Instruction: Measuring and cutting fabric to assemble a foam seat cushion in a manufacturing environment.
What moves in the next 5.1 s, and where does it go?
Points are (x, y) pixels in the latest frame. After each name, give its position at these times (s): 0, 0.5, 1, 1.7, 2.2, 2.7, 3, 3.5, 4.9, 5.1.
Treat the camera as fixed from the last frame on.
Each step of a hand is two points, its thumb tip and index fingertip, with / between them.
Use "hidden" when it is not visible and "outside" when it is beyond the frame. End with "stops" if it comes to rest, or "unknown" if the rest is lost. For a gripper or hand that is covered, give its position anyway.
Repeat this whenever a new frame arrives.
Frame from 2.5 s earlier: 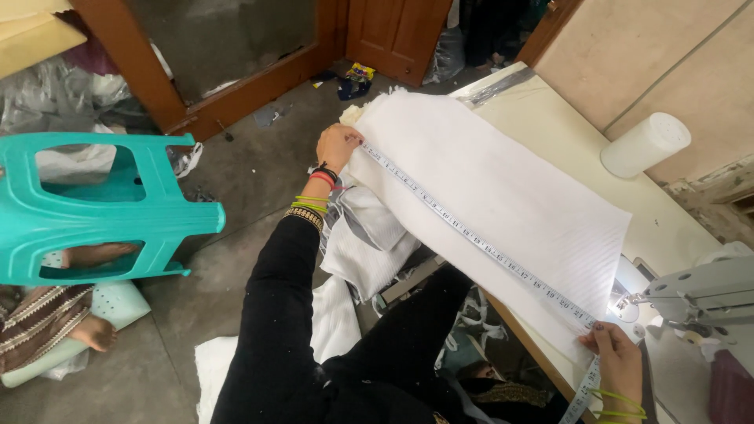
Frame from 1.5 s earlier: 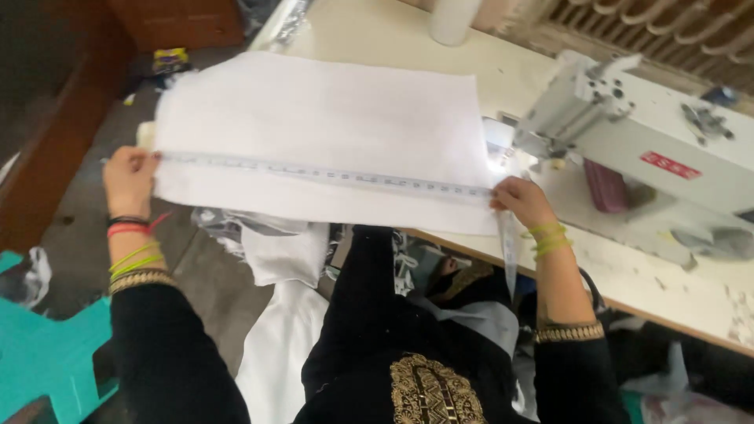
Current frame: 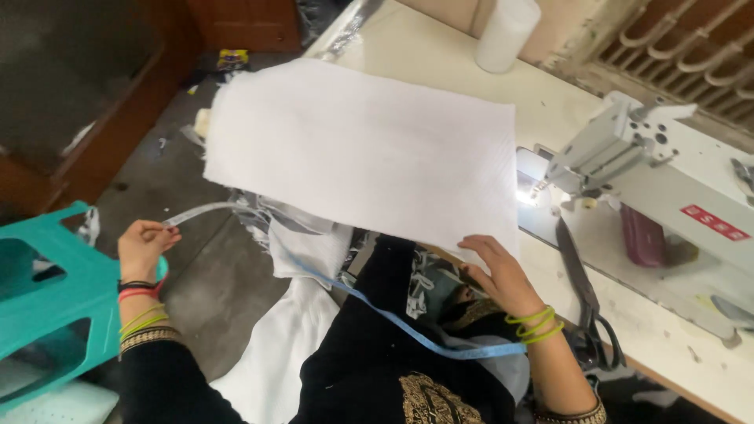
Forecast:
white fabric piece: (368, 153) (414, 146) (445, 125) (425, 143) (420, 158) (420, 172) (421, 166) (421, 163) (419, 157) (422, 156)
blue measuring tape: (359, 297) (442, 330) stops
large black scissors: (586, 294) (586, 294) hidden hidden (583, 290) (521, 312) (375, 352) (309, 330) (259, 321) (264, 318)
left hand: (168, 231)/(165, 227) (257, 317)/(250, 314) (338, 162)/(309, 128) (303, 220)/(301, 214) (314, 239)/(316, 231) (324, 280)/(320, 279) (319, 279)/(309, 288) (326, 280)/(315, 285) stops
right hand: (461, 272)/(457, 251) (480, 183)/(487, 171) (512, 172)/(513, 160) (541, 254)/(545, 231) (612, 327)/(616, 314) (539, 359)/(541, 357) (443, 373)/(440, 379) (395, 338)/(379, 359) (382, 320)/(368, 350) (378, 314)/(364, 343)

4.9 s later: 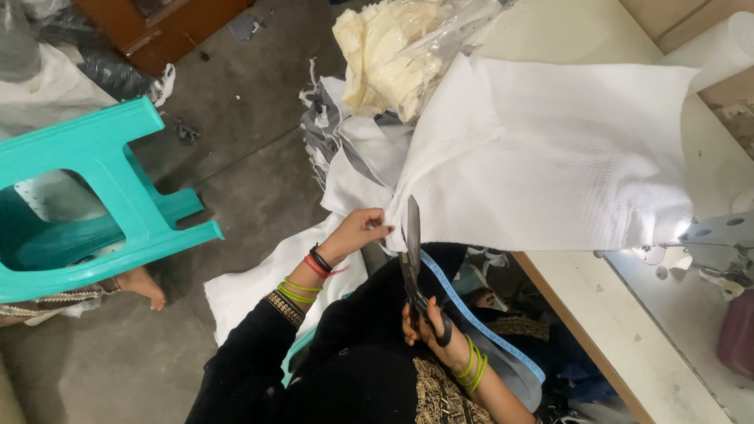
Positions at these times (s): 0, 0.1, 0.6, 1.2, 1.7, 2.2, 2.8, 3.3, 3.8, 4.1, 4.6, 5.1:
white fabric piece: (548, 157) (552, 157) (551, 168) (543, 177) (558, 102) (579, 1) (527, 155) (512, 145) (537, 156) (533, 155) (551, 167) (536, 160)
large black scissors: (413, 277) (415, 276) (439, 322) (473, 360) (481, 364) (484, 367) (519, 406) (547, 412) (553, 401) (557, 418) (545, 403) (551, 413)
left hand: (392, 231)/(379, 235) (395, 233)/(379, 235) (408, 209)/(397, 173) (417, 158)/(424, 145) unknown
right hand: (435, 298)/(408, 317) (436, 291)/(408, 309) (456, 356)/(440, 359) (476, 406)/(460, 396) (480, 409)/(462, 397) (480, 411)/(462, 396) outside outside outside outside outside outside

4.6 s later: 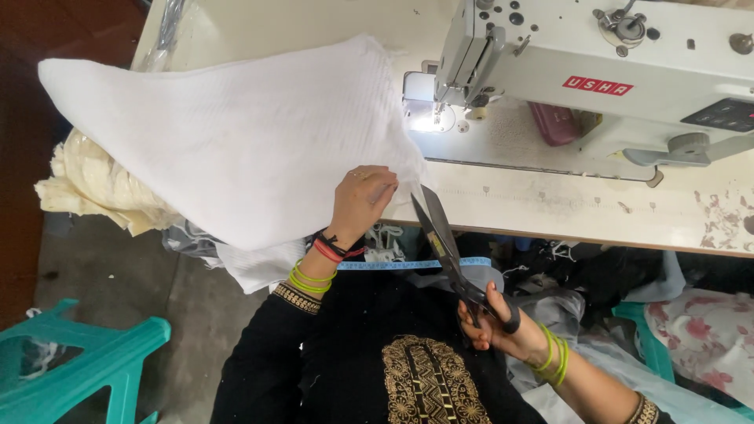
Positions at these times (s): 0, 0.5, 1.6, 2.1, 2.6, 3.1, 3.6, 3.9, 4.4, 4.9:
white fabric piece: (259, 135) (254, 137) (239, 137) (240, 134) (246, 149) (246, 152) (237, 152) (240, 155) (231, 167) (217, 177)
large black scissors: (456, 269) (465, 271) (439, 219) (437, 214) (435, 226) (433, 228) (422, 212) (423, 219) (417, 210) (425, 236)
left hand: (393, 188)/(394, 184) (404, 201)/(408, 195) (396, 206)/(407, 196) (390, 172)/(396, 158) (360, 186)/(341, 147) (361, 190)/(342, 152) (360, 210)/(343, 168) (352, 161)/(332, 129) (349, 188)/(326, 149) (342, 200)/(320, 160)
right hand: (493, 284)/(465, 316) (501, 287)/(472, 319) (465, 236)/(452, 265) (452, 231)/(454, 255) (458, 237)/(443, 269) (452, 240)/(444, 270) (437, 228)/(431, 253) (442, 232)/(430, 258) (435, 226)/(421, 253) (447, 251)/(428, 280)

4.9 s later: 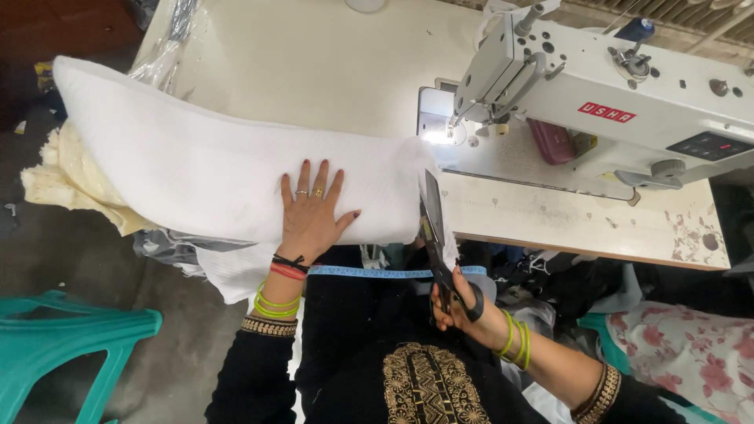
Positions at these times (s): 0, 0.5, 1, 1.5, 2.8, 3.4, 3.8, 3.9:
white fabric piece: (236, 177) (225, 189) (226, 194) (233, 155) (291, 160) (274, 117) (258, 140) (256, 141)
large black scissors: (438, 253) (425, 235) (427, 244) (505, 239) (503, 209) (505, 212) (509, 196) (520, 203)
left hand: (357, 212)/(339, 172) (350, 236)/(336, 193) (346, 233)/(333, 194) (335, 148)/(313, 115) (339, 160)/(332, 119) (310, 215)/(301, 171) (255, 246)/(251, 200) (275, 255)/(260, 198)
right hand: (457, 269)/(436, 296) (441, 251)/(425, 279) (445, 261)/(436, 287) (512, 278)/(516, 283) (502, 239)/(523, 237) (502, 241)/(522, 236) (515, 228)/(519, 216) (484, 224)/(486, 204)

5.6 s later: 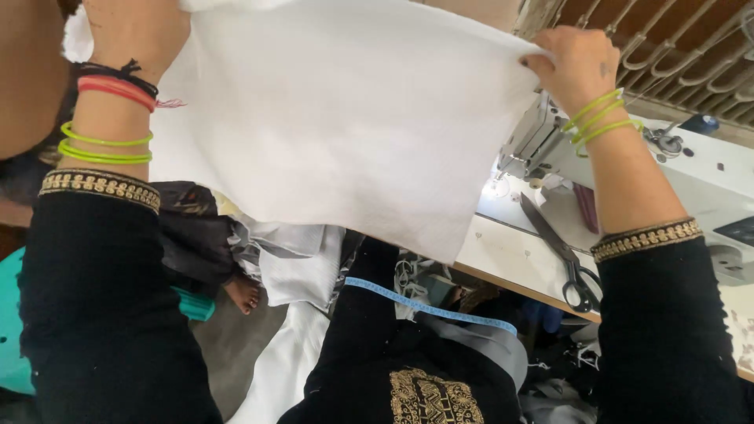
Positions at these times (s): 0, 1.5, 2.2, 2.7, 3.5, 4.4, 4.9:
white fabric piece: (348, 124) (319, 157) (309, 159) (309, 159) (309, 159) (312, 163) (314, 157)
large black scissors: (568, 259) (568, 259) (584, 252) (565, 259) (492, 336) (462, 309) (460, 294)
left hand: (152, 9)/(160, 10) (464, 199)/(459, 165) (419, 136)/(422, 122) (437, 197)/(436, 166) (421, 254)/(422, 248) (432, 251)/(429, 247) (433, 250)/(432, 247)
right hand: (533, 62)/(537, 48) (574, 304)/(582, 285) (568, 294)/(583, 282) (556, 298)/(570, 283) (505, 387)/(493, 396) (500, 337)/(449, 349) (482, 321)/(451, 338)

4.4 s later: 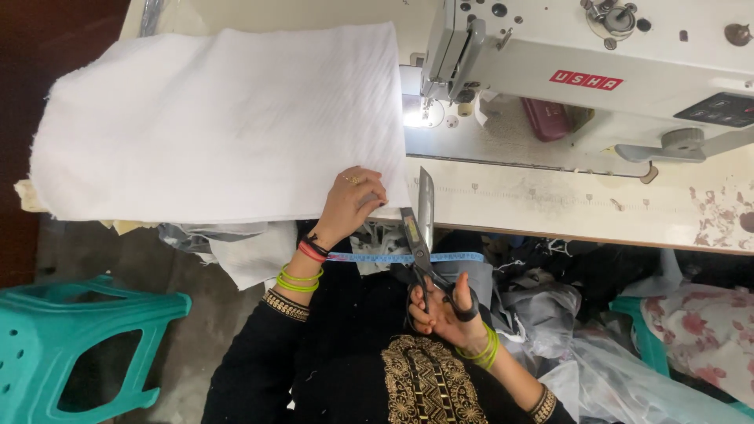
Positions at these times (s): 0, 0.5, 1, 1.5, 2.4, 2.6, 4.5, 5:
white fabric piece: (226, 127) (226, 118) (223, 124) (219, 134) (223, 131) (229, 133) (230, 219) (230, 219)
large black scissors: (424, 259) (420, 242) (418, 246) (419, 261) (425, 262) (415, 242) hidden (536, 168)
left hand: (383, 201)/(378, 198) (384, 198)/(382, 195) (375, 205)/(373, 203) (361, 198)/(361, 195) (373, 190)/(372, 188) (377, 199)/(374, 196) (354, 186)/(340, 155) (250, 205)/(246, 197)
right hand: (469, 272)/(422, 296) (450, 259)/(423, 283) (459, 262)/(415, 287) (464, 279)/(420, 308) (472, 279)/(426, 308) (459, 259)/(413, 283) unknown

